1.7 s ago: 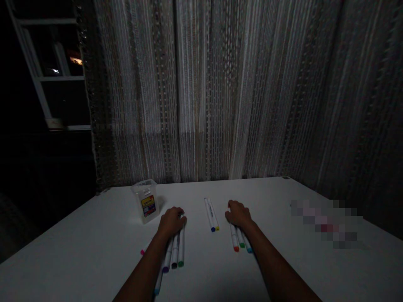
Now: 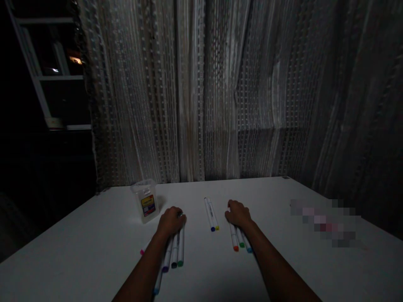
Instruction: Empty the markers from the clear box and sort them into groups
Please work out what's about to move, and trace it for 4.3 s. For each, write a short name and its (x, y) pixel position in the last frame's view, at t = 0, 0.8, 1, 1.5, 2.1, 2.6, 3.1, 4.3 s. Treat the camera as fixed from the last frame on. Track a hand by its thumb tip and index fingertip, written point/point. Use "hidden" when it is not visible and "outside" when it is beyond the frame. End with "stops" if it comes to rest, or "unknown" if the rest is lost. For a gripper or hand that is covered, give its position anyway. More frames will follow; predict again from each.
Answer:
white marker with black caps: (176, 242) (176, 242) (176, 242) (176, 242) (179, 242) (183, 242) (183, 242) (182, 234)
white marker with purple caps: (170, 245) (170, 245) (170, 245) (170, 245) (173, 244) (179, 243) stops
white marker with light blue caps: (162, 266) (162, 266) (162, 266) (162, 266) (163, 266) (173, 263) stops
white marker with pink caps: (146, 247) hidden hidden hidden hidden (168, 243) (168, 245) (167, 242)
left hand: (183, 215)/(181, 213) (179, 214)/(175, 218) (179, 214)/(176, 218) (173, 214)/(176, 211) (171, 216)/(176, 210) (174, 214)/(176, 210) (191, 219)/(189, 213) (182, 217)/(180, 207)

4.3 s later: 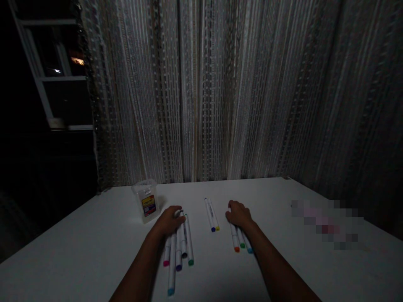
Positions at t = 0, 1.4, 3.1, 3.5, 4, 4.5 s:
white marker with purple caps: (179, 243) (178, 237) (179, 230) (179, 230) (178, 232) (179, 236)
white marker with light blue caps: (173, 263) (173, 263) (174, 250) (173, 243) stops
left hand: (183, 217)/(180, 207) (176, 215)/(175, 209) (176, 218)/(173, 209) (175, 216)/(172, 209) (185, 216)/(182, 207) (191, 222)/(190, 212)

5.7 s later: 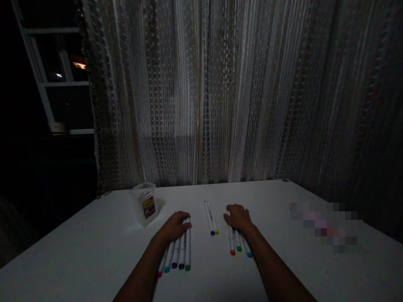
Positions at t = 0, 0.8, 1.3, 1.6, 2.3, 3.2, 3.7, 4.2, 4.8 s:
white marker with light blue caps: (243, 238) (243, 236) (243, 236) (243, 236) (243, 236) (236, 231) (240, 234) stops
white marker with red caps: hidden hidden (249, 239) (249, 239) (249, 239) (241, 235) (245, 239) stops
left hand: (190, 223)/(190, 215) (187, 221)/(188, 214) (189, 209)/(191, 205) (184, 195)/(185, 192) (191, 207)/(191, 202) (189, 211)/(188, 208) (190, 220)/(188, 214) (188, 211)/(187, 207) (188, 218)/(188, 216)
right hand: (226, 213)/(227, 209) (228, 212)/(228, 210) (227, 204)/(228, 200) (223, 193)/(222, 191) (222, 202)/(225, 198) (238, 210)/(240, 209) (224, 217)/(227, 209) (223, 207)/(228, 203) (225, 211)/(229, 210)

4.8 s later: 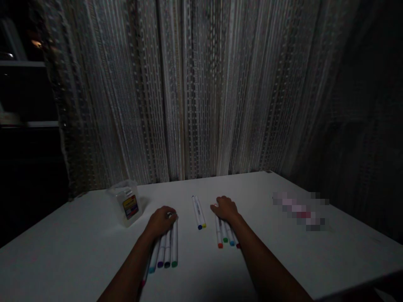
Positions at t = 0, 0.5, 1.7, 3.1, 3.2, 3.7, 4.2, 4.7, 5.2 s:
white marker with purple caps: (163, 242) (163, 242) (163, 243) (163, 245) (164, 246) (163, 247) (163, 248) stops
right hand: (213, 206)/(217, 204) (212, 205)/(216, 203) (219, 202)/(223, 199) (213, 205)/(213, 206) (211, 208)/(212, 207) (212, 212)/(210, 206) (210, 214)/(211, 206) (211, 213)/(211, 206) (209, 210)/(212, 204)

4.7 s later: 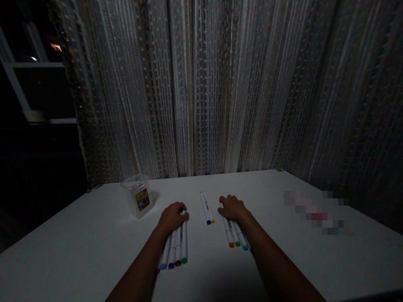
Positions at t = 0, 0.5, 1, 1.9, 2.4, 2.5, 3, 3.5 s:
white marker with orange caps: (227, 226) (227, 227) (223, 221) (220, 214) (219, 220) (220, 223) stops
white marker with green caps: (233, 226) (233, 227) (230, 226) (226, 223) stops
white marker with light blue caps: (239, 230) (239, 230) (236, 230) (232, 226) stops
white marker with red caps: hidden hidden (243, 236) (237, 230) (236, 229) stops
right hand: (220, 209)/(220, 202) (218, 206)/(221, 201) (217, 207)/(222, 201) (214, 206)/(219, 195) (216, 203)/(217, 200) (216, 203)/(217, 201) (221, 195)/(223, 193) (223, 201)/(225, 199)

